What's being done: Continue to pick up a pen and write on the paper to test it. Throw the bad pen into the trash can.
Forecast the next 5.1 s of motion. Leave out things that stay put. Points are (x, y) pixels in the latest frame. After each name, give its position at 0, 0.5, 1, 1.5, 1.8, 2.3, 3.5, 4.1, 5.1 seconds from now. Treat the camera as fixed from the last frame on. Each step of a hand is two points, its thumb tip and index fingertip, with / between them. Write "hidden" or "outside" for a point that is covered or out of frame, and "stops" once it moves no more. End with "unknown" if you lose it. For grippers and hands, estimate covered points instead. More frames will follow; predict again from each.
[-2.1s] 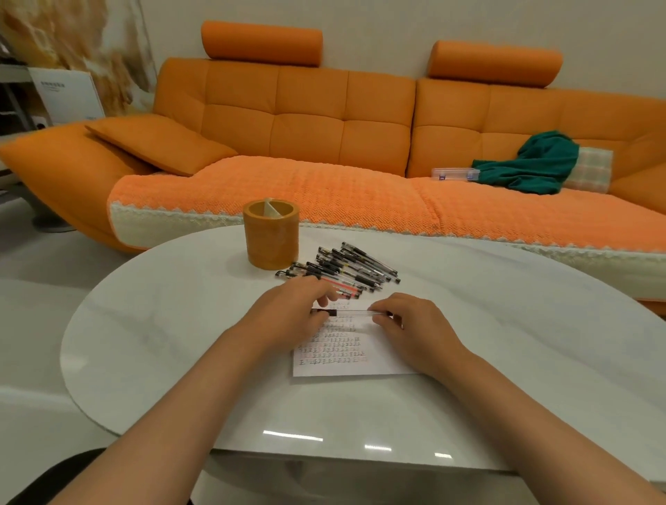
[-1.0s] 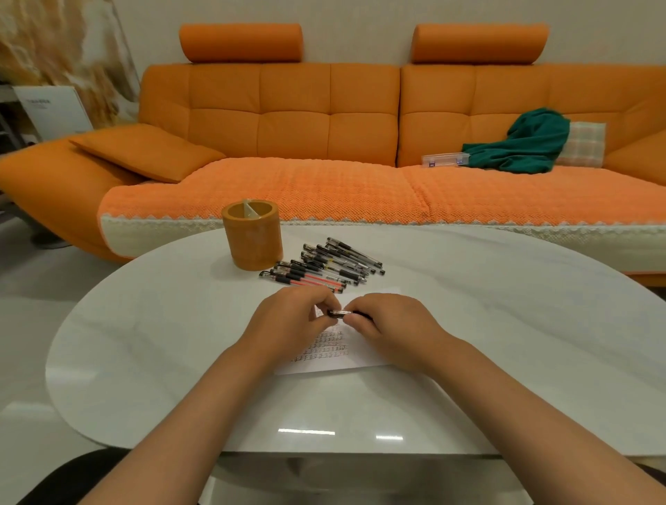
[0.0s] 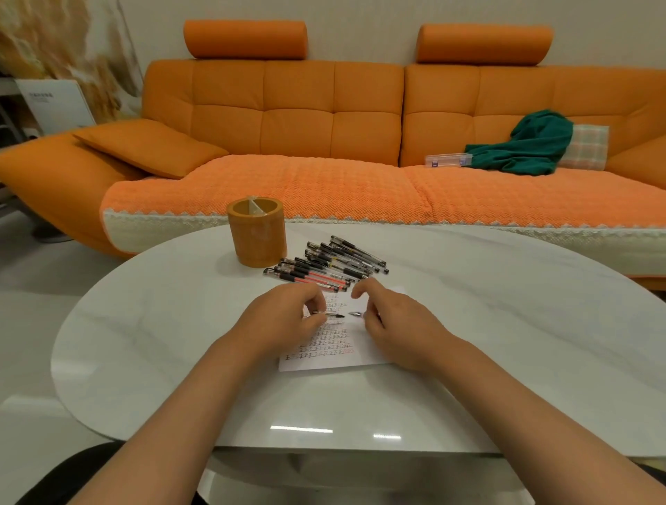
black gel pen: (362, 315) (380, 328) (400, 324) (402, 329) (405, 327) (403, 326) (373, 304) (369, 319) (412, 308)
clear pen cap with black clip: (332, 314) (327, 320) (327, 319) (328, 320) (328, 320) (328, 319) (334, 308) (346, 328) (392, 300)
left hand: (328, 312)/(326, 310) (347, 330)/(342, 307) (352, 336)/(342, 309) (351, 338)/(341, 309) (352, 337)/(341, 308) (352, 338)/(341, 307) (325, 299)/(333, 304) (350, 319)/(347, 335) (376, 311)/(377, 292)
right hand: (366, 308)/(353, 297) (371, 317)/(346, 302) (365, 344)/(366, 346) (362, 345)/(372, 346) (364, 346)/(375, 346) (365, 346)/(376, 345) (370, 302)/(357, 299) (339, 332)/(364, 334) (416, 309)/(405, 302)

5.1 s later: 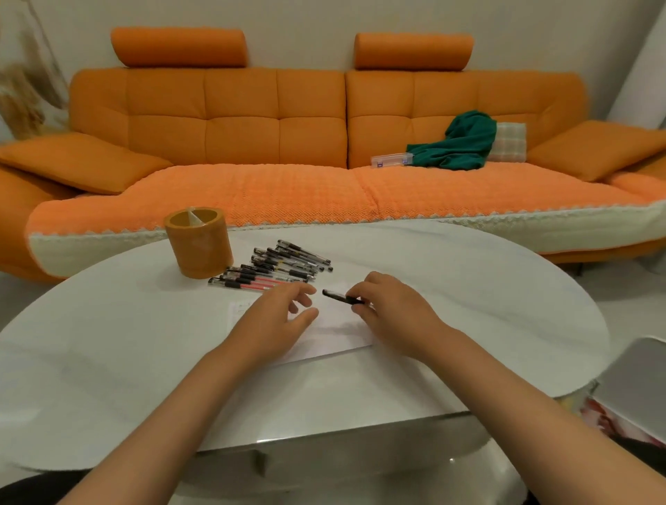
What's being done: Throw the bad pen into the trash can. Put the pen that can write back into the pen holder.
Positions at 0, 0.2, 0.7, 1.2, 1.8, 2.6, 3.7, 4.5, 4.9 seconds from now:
black gel pen: (352, 300) (438, 284) (654, 361) (625, 403) hidden hidden hidden hidden hidden
clear pen cap with black clip: (333, 295) (422, 273) (652, 344) (624, 393) hidden hidden hidden hidden hidden
bunch of red pens: (250, 282) (250, 282) (250, 282) (250, 282) (250, 282) (254, 283) (227, 289) (195, 194) (199, 162)
left hand: (318, 306)/(318, 288) (409, 307)/(408, 294) (578, 345)/(568, 325) (577, 344)/(567, 324) (432, 300)/(431, 281) (226, 285)/(231, 261) (218, 291)/(220, 288) (176, 211)/(166, 195) (210, 231)/(176, 205)
right hand: (354, 300)/(345, 295) (441, 291)/(432, 280) (648, 366)/(646, 369) (641, 386)/(636, 400) (455, 293)/(440, 295) (259, 282)/(263, 278) (252, 289)/(242, 283) (215, 206)/(205, 205) (222, 170)/(218, 159)

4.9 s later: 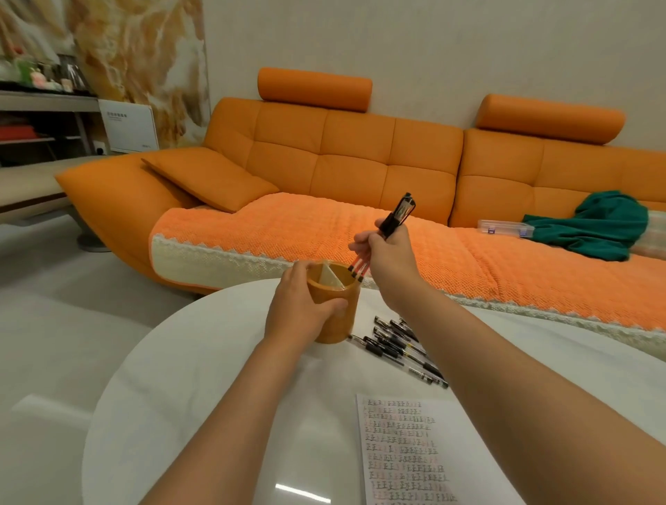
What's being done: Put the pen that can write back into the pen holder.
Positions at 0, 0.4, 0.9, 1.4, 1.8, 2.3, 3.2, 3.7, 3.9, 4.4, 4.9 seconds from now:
bunch of red pens: (382, 235) (354, 251) (336, 274) (344, 272) stops
bunch of black pens: (393, 359) (393, 359) (393, 359) (393, 359) (388, 354) (379, 364) (381, 332) (360, 339) (360, 340) (361, 332) (350, 221)
left hand: (347, 299)/(316, 260) (335, 302)/(306, 254) (343, 300)/(307, 257) (357, 286)/(354, 277) (375, 354)/(390, 331) (367, 366)/(381, 344) (375, 297)/(383, 271) (373, 314)/(385, 282) (366, 309)/(378, 294) (349, 281)/(356, 256) (328, 298)/(307, 258)
right hand: (377, 234)/(376, 222) (345, 252)/(341, 251) (339, 263)/(331, 264) (386, 305)/(374, 297) (402, 361)/(397, 351) (404, 372)/(384, 353) (375, 337)/(366, 326) (352, 340)/(341, 329) (351, 335)/(342, 319) (356, 319)/(344, 316) (350, 209)/(348, 202)

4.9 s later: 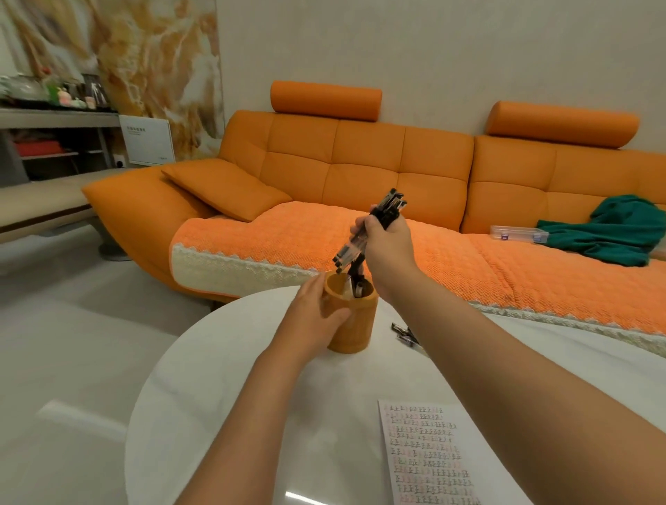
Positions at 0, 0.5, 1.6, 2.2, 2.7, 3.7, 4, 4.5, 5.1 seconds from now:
bunch of black pens: (369, 230) (347, 260) (335, 275) stops
bunch of black pens: (408, 338) (408, 338) (408, 338) (430, 350) (425, 370) (403, 358) (406, 346) (395, 346) (396, 309)
left hand: (349, 305)/(327, 266) (349, 303)/(326, 266) (349, 283)/(344, 274) (407, 361)/(409, 328) (406, 367)/(412, 345) (393, 363)/(392, 347) (399, 305)/(400, 278) (399, 313)/(411, 283) (329, 269)/(336, 252)
right hand: (369, 219)/(368, 212) (335, 258)/(343, 241) (374, 273)/(362, 250) (438, 362)/(429, 337) (428, 371)/(416, 346) (407, 368)/(404, 365) (396, 340)/(382, 342) (389, 347)/(375, 342) (393, 296)/(382, 285)

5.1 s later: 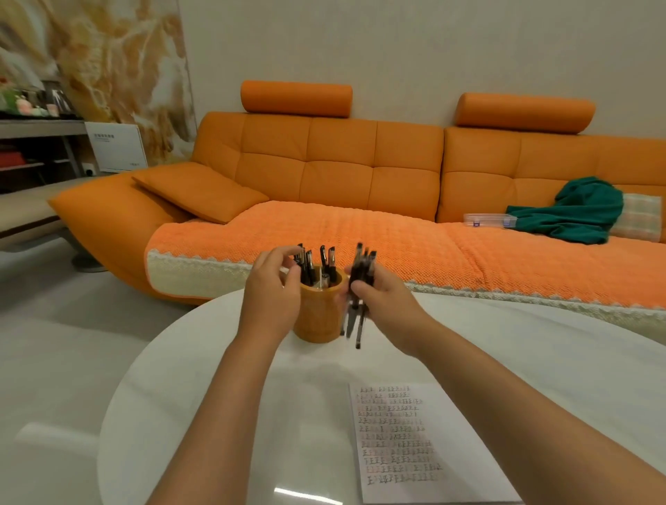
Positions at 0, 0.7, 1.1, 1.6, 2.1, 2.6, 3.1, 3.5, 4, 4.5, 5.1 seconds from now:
bunch of black pens: (359, 295) (321, 250) (316, 260) (309, 266) stops
bunch of black pens: hidden hidden hidden hidden (402, 324) (399, 334) (386, 350) (376, 352) (371, 321) (367, 330) (363, 289)
left hand: (293, 261)/(299, 244) (323, 296)/(291, 259) (323, 297)/(301, 259) (319, 282)/(291, 245) (384, 327)/(385, 308) (389, 345)/(389, 310) (377, 347)/(378, 331) (371, 351)/(370, 338) (368, 316)/(370, 294) (363, 302)/(374, 271) (292, 256)/(294, 237)
right hand: (355, 283)/(344, 273) (315, 247)/(311, 245) (302, 257)/(311, 247) (313, 264)/(321, 233) (402, 330)/(388, 314) (423, 340)/(399, 335) (397, 348)/(379, 335) (396, 356)/(378, 344) (380, 333)/(363, 324) (361, 332)/(346, 315) (360, 281)/(351, 271)

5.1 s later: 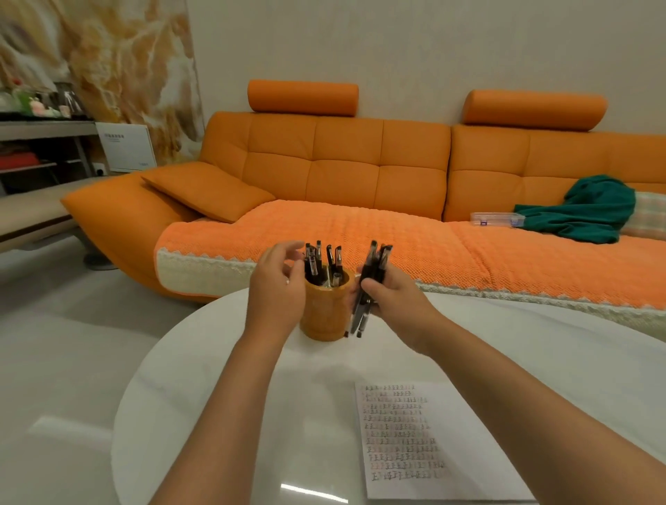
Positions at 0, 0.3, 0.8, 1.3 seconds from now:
bunch of black pens: (368, 288) (357, 219) (333, 245) (323, 258)
left hand: (299, 256)/(301, 237) (313, 268)/(292, 239) (318, 276)/(310, 241) (313, 275)/(316, 243)
right hand: (366, 281)/(356, 271) (359, 213)/(357, 196) (328, 235)/(326, 226) (316, 264)/(316, 248)

